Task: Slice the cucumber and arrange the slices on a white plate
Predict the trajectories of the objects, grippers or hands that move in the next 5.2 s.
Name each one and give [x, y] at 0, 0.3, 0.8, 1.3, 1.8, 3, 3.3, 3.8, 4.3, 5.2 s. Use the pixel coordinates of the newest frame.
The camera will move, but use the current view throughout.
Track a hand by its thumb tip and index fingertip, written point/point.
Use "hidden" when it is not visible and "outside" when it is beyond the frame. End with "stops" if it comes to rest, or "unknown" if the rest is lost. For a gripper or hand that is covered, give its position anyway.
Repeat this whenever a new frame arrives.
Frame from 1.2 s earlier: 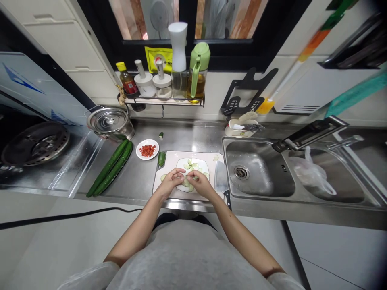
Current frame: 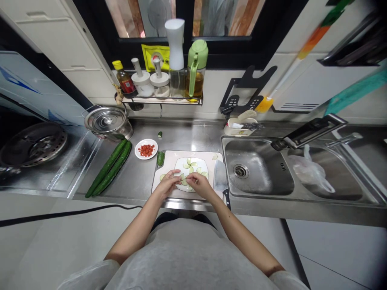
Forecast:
thin cucumber slice: [183, 178] [180, 171] [179, 170] [179, 170] [179, 172] [180, 175] stops
left hand: [182, 176]/[180, 171] [180, 172]/[177, 166] [179, 169]/[177, 163] [178, 171]/[180, 163] [177, 170]/[180, 166] [178, 171]/[180, 169] [178, 171]/[180, 169] [178, 172]/[180, 169] [179, 172]/[180, 169] [162, 171]/[162, 169]
right hand: [187, 179]/[186, 180] [184, 176]/[183, 177] [183, 172]/[182, 174] [183, 170]/[183, 174] [182, 175]/[182, 174] [180, 177]/[183, 175] [180, 177]/[183, 175] [181, 177]/[184, 175] [181, 178]/[184, 175] [224, 168]/[223, 168]

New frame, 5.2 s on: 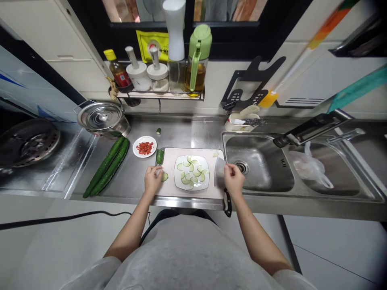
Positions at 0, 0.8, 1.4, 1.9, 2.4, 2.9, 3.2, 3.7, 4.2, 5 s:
thin cucumber slice: [165, 176] [165, 176] [165, 176] [166, 178] [173, 182] [179, 176] [180, 176] [180, 174] [179, 175] [179, 168]
left hand: [162, 170]/[162, 167] [161, 177]/[160, 175] [165, 177]/[160, 174] [164, 178]/[162, 175] [174, 177]/[173, 174] [173, 169]/[178, 174] [177, 171]/[179, 169] [179, 176]/[179, 166] [179, 178]/[178, 170] [177, 172]/[175, 167]
right hand: [226, 166]/[225, 166] [225, 177]/[223, 176] [223, 178]/[221, 176] [218, 178]/[217, 177] [185, 178]/[184, 173] [182, 176]/[183, 177] [182, 176]/[182, 177] [185, 176]/[185, 177] [187, 174]/[186, 173] [186, 168]/[184, 167]

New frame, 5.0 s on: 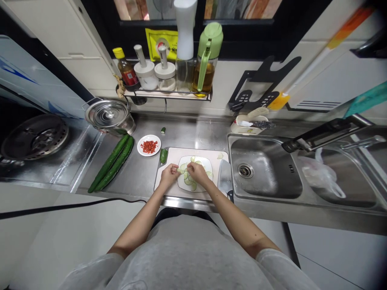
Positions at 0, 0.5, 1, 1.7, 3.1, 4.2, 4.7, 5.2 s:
left hand: [180, 172]/[178, 168] [178, 171]/[179, 168] [181, 172]/[180, 167] [181, 172]/[180, 169] [186, 172]/[190, 167] [168, 165]/[169, 162] [164, 168]/[165, 165] [146, 152]/[146, 149]
right hand: [189, 169]/[187, 168] [190, 167]/[188, 168] [190, 167]/[189, 168] [188, 168]/[189, 168] [200, 171]/[199, 169] [234, 171]/[233, 168] [236, 177]/[234, 174] [229, 171]/[228, 168]

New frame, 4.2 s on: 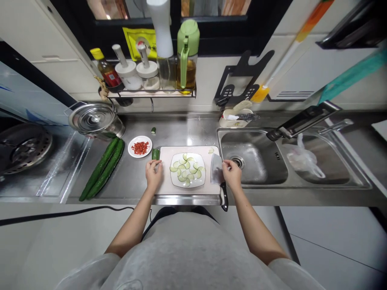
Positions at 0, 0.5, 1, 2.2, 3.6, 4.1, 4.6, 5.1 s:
small red chili piece: hidden hidden hidden [143, 147] [180, 156] [185, 155] [186, 159] [187, 159]
left hand: [161, 164]/[161, 161] [157, 167]/[157, 164] [137, 153]/[137, 150] [146, 145]/[146, 146] [180, 156]/[180, 157] [185, 154]/[184, 155] [184, 158]/[184, 157] [185, 159]/[185, 158]
right hand: [225, 163]/[223, 161] [226, 169]/[225, 166] [219, 163]/[219, 161] [209, 160]/[208, 159] [183, 156]/[182, 156] [189, 155]/[188, 156] [189, 159]/[189, 161] [189, 159]/[189, 161]

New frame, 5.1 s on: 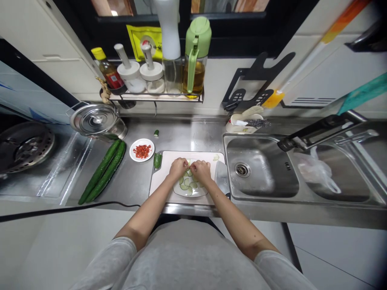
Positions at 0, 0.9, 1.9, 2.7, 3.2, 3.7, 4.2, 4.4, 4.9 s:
small red chili piece: [189, 166] [189, 166] [189, 174] [186, 181] [186, 182] [197, 191] [204, 179] [201, 178] [200, 178]
left hand: [188, 166]/[187, 165] [188, 166]/[187, 166] [184, 175]/[182, 177] [176, 170]/[183, 171] [179, 172]/[186, 174] [194, 193]/[194, 190] [194, 182]/[194, 182] [197, 180]/[196, 179] [199, 178]/[198, 178]
right hand: [192, 167]/[192, 168] [192, 165]/[192, 167] [192, 173]/[191, 175] [186, 183]/[186, 185] [187, 184]/[187, 186] [200, 191]/[200, 192] [208, 179]/[207, 180] [204, 179]/[204, 179] [203, 178]/[203, 177]

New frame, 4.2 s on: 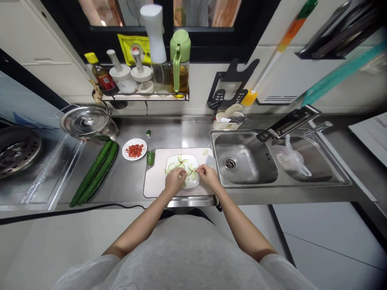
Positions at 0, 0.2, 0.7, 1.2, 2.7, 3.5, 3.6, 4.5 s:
left hand: [186, 173]/[186, 174] [188, 171]/[188, 171] [190, 170]/[190, 170] [191, 169]/[190, 170] [191, 168]/[189, 169] [156, 162]/[156, 163] [151, 162]/[151, 163] [135, 148]/[136, 148]
right hand: [198, 170]/[198, 171] [196, 170]/[195, 171] [195, 170]/[194, 170] [194, 169]/[194, 170] [195, 169]/[195, 169] [216, 161]/[217, 162] [216, 162]/[216, 163] [213, 163]/[214, 164]

